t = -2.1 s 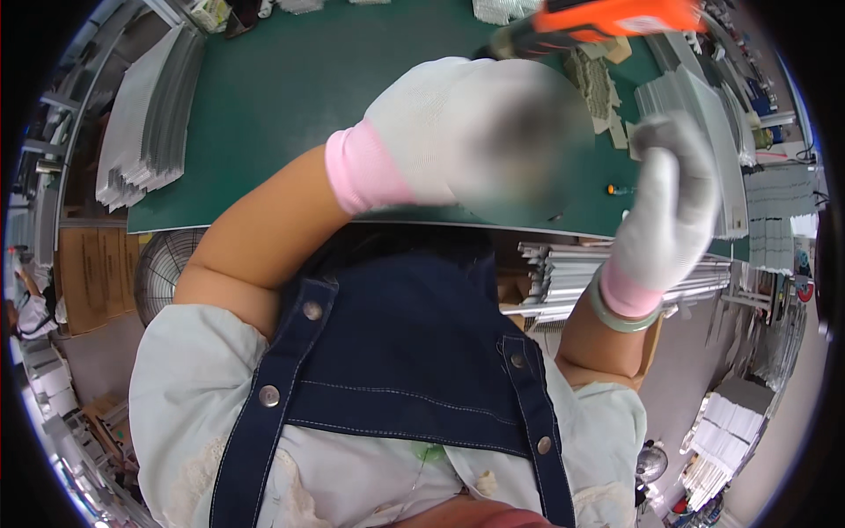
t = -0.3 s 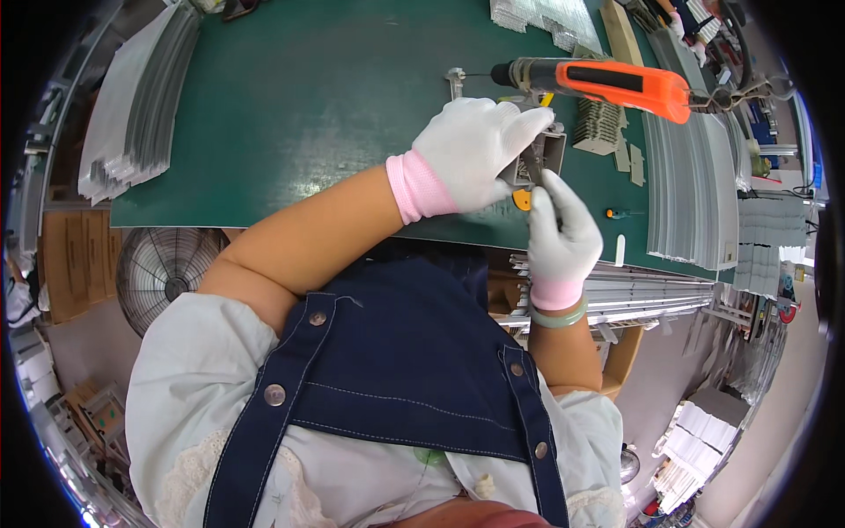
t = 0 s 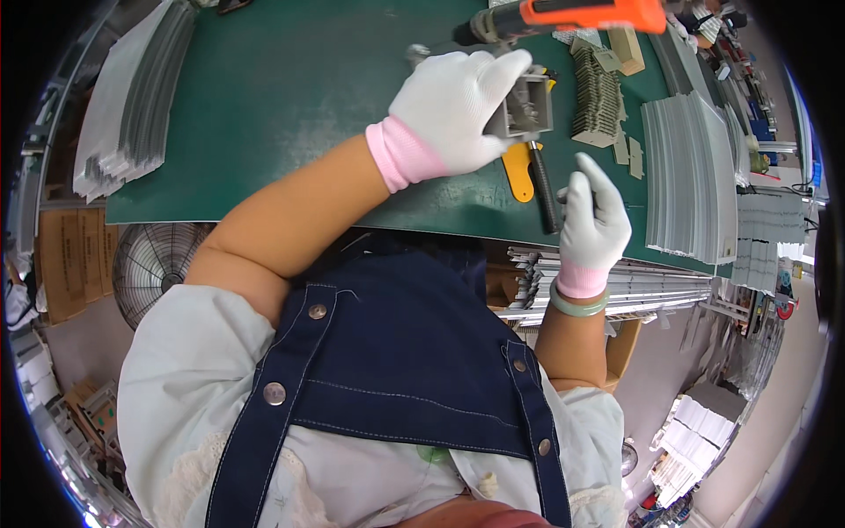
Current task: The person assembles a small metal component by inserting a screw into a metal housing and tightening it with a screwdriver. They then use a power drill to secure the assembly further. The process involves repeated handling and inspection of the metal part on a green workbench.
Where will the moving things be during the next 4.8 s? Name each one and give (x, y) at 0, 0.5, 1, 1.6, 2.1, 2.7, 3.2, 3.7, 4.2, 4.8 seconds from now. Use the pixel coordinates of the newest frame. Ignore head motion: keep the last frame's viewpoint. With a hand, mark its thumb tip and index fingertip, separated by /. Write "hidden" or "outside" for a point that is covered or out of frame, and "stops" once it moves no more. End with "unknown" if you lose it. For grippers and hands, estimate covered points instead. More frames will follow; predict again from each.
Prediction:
orange electric screwdriver: (561, 16) (558, 36) (560, 35) (567, 46) (566, 49) (567, 47) (566, 47) (563, 46) stops
gray screw feeder box: (523, 108) (506, 127) (505, 129) (511, 138) stops
left hand: (507, 132)/(525, 59) (494, 149)/(512, 79) (494, 153)/(515, 79) (491, 163)/(513, 86) (490, 157)/(516, 87) (492, 160)/(519, 88) (494, 154)/(518, 88) (509, 158)/(519, 88) stops
right hand: (573, 178)/(576, 156) (553, 204)/(556, 197) (546, 191)/(544, 192) (531, 164)/(534, 154) (523, 138)/(530, 133) (534, 155)/(538, 149) (514, 168)/(530, 149) (532, 156)/(532, 147) (535, 157)/(534, 147) (538, 130)/(551, 117)

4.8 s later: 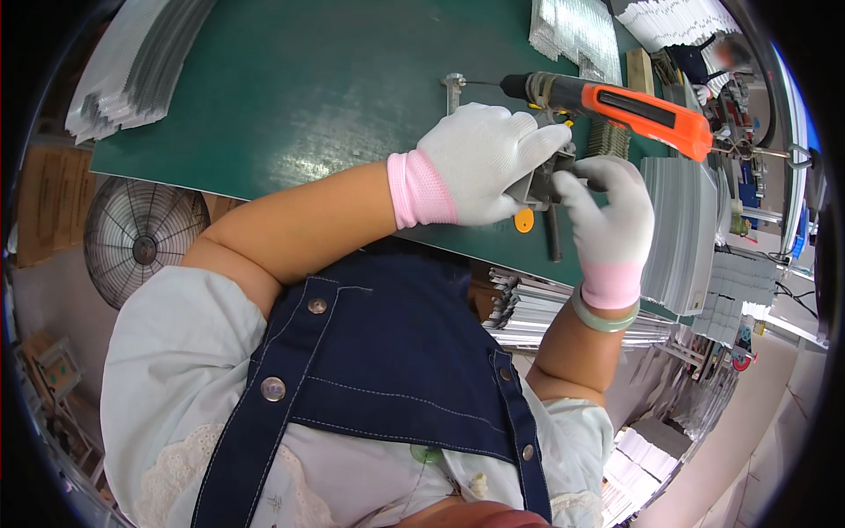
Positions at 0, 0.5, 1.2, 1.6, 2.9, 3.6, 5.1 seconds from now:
orange electric screwdriver: (607, 107) (619, 92) (623, 109) (617, 149) (620, 127) (621, 125) (624, 153)
gray screw feeder box: (541, 181) (541, 169) (545, 180) (535, 207) (549, 196) (548, 193) (538, 214)
left hand: (534, 197)/(561, 136) (535, 187)/(571, 116) (533, 198)/(576, 134) (517, 209)/(571, 170) (525, 202)/(569, 148) (527, 206)/(569, 146) (527, 219)/(576, 175)
right hand: (566, 178)/(581, 169) (557, 171)/(553, 150) (561, 193)/(557, 173) (536, 212)/(539, 205) (560, 208)/(563, 200) (554, 210)/(560, 199) (541, 224)/(538, 220)

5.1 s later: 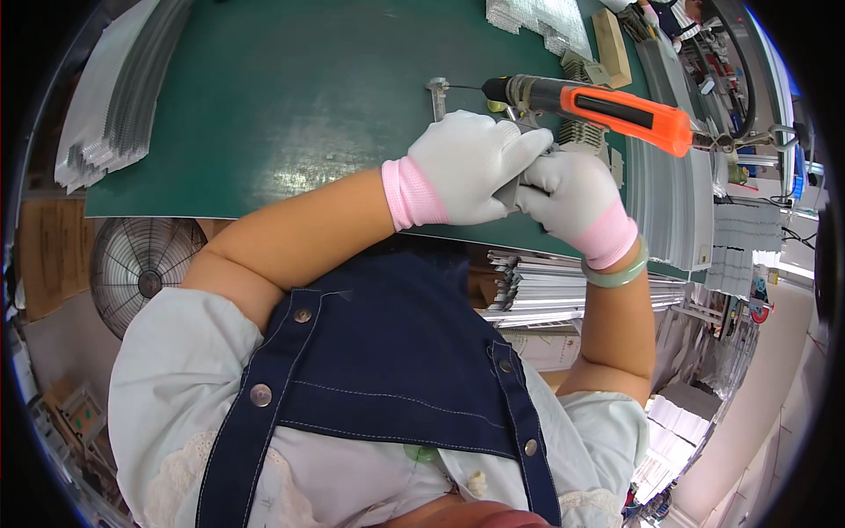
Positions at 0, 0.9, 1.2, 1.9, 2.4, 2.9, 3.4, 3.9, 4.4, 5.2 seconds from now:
orange electric screwdriver: (591, 107) (590, 86) (589, 82) (595, 66) (597, 99) (597, 96) stops
gray screw feeder box: (515, 185) (529, 170) (529, 167) (524, 151) (531, 180) stops
left hand: (506, 192)/(546, 138) (515, 181)/(542, 119) (515, 184)/(542, 117) (519, 172)/(550, 104) (515, 193)/(548, 134) (515, 191)/(549, 128) (524, 191)/(549, 124) stops
right hand: (520, 194)/(518, 191) (544, 197)/(549, 168) (538, 203)/(539, 170) (534, 158)/(525, 139) (543, 192)/(542, 174) (550, 200)/(553, 179) (549, 197)/(555, 183) (542, 203)/(547, 181) (543, 179)/(549, 176) (552, 188)/(552, 175)

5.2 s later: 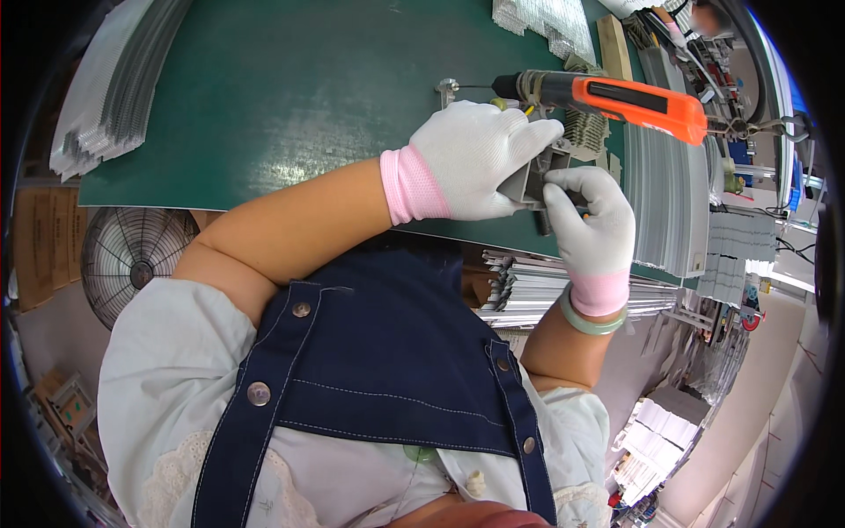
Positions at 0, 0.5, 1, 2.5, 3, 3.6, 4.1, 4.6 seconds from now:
orange electric screwdriver: (602, 98) (603, 101) (601, 49) (596, 255) (573, 245) (588, 258) (575, 257) (571, 247)
gray screw feeder box: (535, 178) (535, 179) (541, 134) (516, 323) (506, 311) (511, 310) (506, 317) (505, 307)
left hand: (523, 196)/(552, 127) (520, 197)/(554, 131) (527, 157)/(555, 83) (491, 345)/(543, 287) (485, 334)/(530, 276) (489, 325)/(536, 272) (488, 332)/(529, 286) (484, 328)/(521, 274)
right hand: (553, 193)/(554, 179) (554, 199)/(555, 181) (585, 161)/(587, 154) (557, 258)/(562, 246) (536, 252)/(546, 240) (548, 253)/(563, 242) (547, 248)/(560, 239) (535, 253)/(545, 242)

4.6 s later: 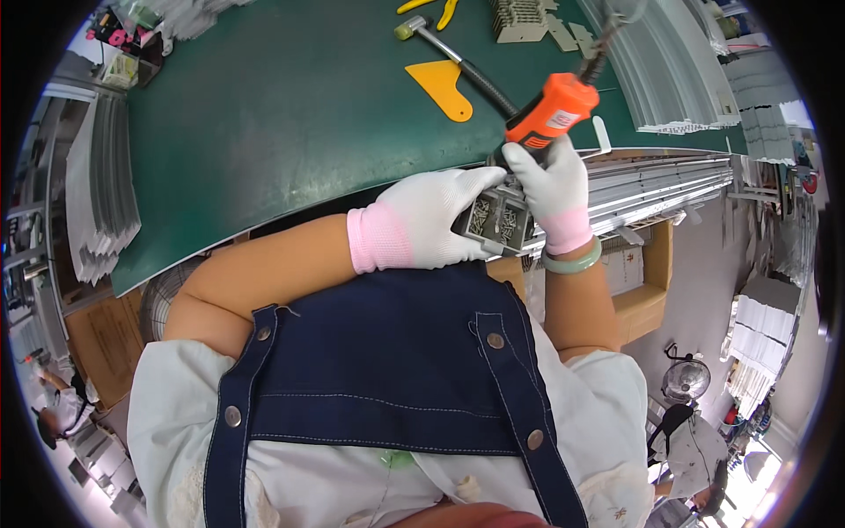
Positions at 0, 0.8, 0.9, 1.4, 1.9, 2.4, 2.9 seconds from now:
orange electric screwdriver: (544, 119) (579, 124) (561, 105) (575, 117) (554, 117) (566, 101) (554, 108)
gray screw feeder box: (496, 219) (515, 229) (512, 207) (513, 216) (506, 216) (517, 203) (508, 215)
left hand: (481, 252)/(500, 174) (496, 258)/(528, 176) (498, 241)/(526, 157) (502, 248)/(527, 164) (492, 243)/(514, 164) (497, 235)/(522, 156) (492, 249)/(514, 167)
right hand: (505, 144)/(519, 129) (531, 146)/(546, 130) (526, 133)/(542, 123) (531, 138)/(544, 125) (516, 141)/(532, 125) (528, 129)/(545, 123) (517, 140)/(532, 128)

